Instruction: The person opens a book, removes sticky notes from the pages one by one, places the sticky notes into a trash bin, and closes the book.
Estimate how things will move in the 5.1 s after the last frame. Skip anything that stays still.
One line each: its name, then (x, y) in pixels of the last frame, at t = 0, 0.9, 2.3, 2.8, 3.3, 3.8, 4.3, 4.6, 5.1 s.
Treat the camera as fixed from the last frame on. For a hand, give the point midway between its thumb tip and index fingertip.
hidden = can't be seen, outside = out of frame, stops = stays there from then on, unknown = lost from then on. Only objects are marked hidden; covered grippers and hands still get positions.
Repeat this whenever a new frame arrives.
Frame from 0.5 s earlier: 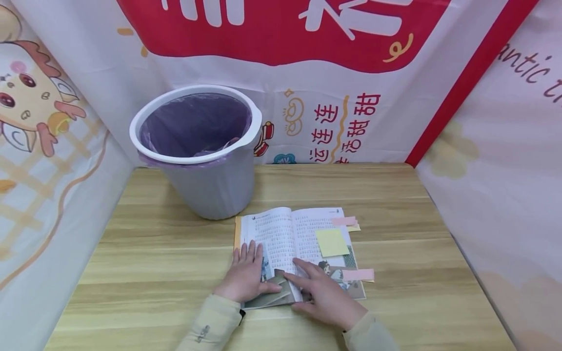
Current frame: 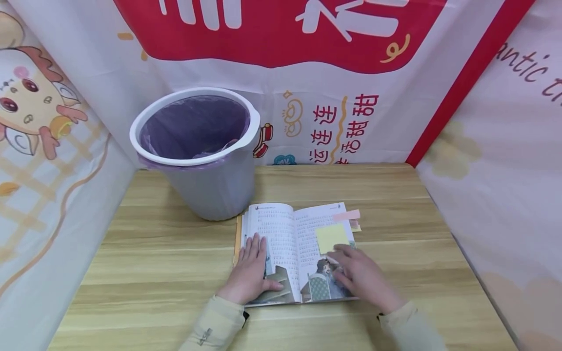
yellow square sticky note: (332, 239) (329, 242) (331, 236) (331, 236) (334, 233) (343, 222) (350, 206) (347, 195) (332, 159)
left hand: (270, 261) (303, 273) stops
right hand: (324, 263) (326, 251) (330, 244) (333, 244) (337, 237) (347, 220) (353, 206) (350, 197) (336, 163)

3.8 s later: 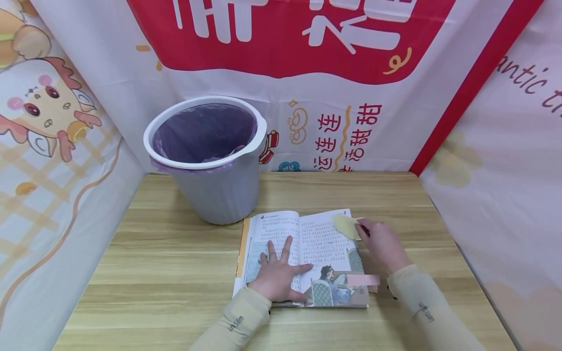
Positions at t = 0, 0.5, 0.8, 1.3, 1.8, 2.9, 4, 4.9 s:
yellow square sticky note: (347, 227) (353, 211) (350, 201) (336, 165) (304, 125) (226, 127) (219, 154) (219, 154)
right hand: (350, 225) (357, 212) (354, 202) (340, 169) (308, 131) (228, 125) (306, 139) (363, 228)

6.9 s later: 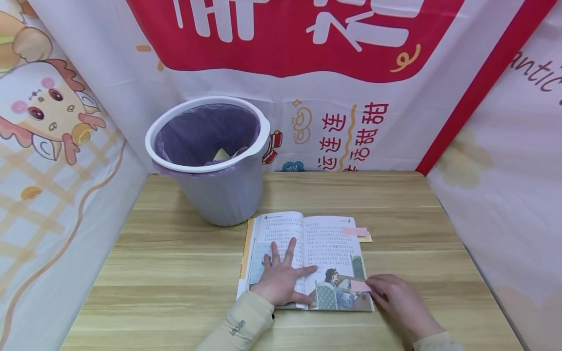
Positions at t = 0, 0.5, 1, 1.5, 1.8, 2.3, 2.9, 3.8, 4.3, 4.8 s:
pink sticky tab: (364, 286) (362, 284) (363, 282) (365, 276) (369, 267) (362, 232) (335, 172) (228, 117) (218, 139) hidden
right hand: (362, 286) (362, 284) (365, 281) (369, 278) (371, 268) (365, 235) (339, 173) (234, 116) (219, 123) (240, 117)

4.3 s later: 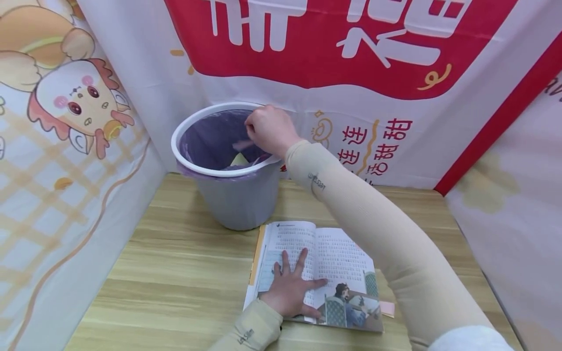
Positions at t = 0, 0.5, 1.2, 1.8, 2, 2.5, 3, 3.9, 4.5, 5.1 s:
right hand: (245, 128) (266, 124) (352, 180) (382, 210) (382, 218) (375, 236) (368, 246) stops

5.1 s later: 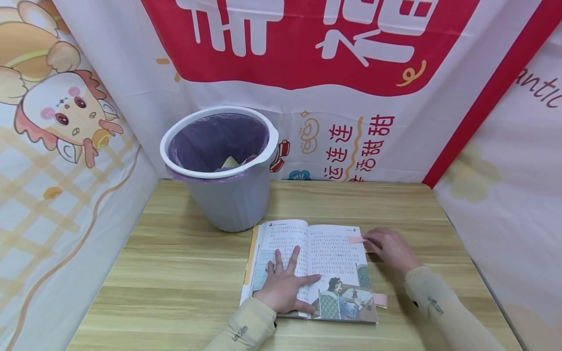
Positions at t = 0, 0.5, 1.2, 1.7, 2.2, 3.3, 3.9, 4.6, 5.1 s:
pink sticky tab: (357, 240) (357, 237) (361, 222) (350, 183) (302, 138) (231, 145) hidden hidden hidden
right hand: (358, 240) (360, 239) (365, 224) (348, 189) (299, 142) (232, 135) (242, 128) (331, 166) (371, 249)

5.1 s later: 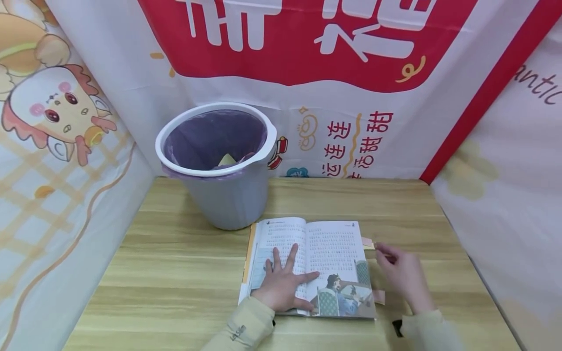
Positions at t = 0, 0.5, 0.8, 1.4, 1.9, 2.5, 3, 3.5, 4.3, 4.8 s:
right hand: (370, 247) (363, 286) (365, 288) (350, 287) (324, 289) (306, 291) (291, 301) (289, 306) (363, 284) (364, 278)

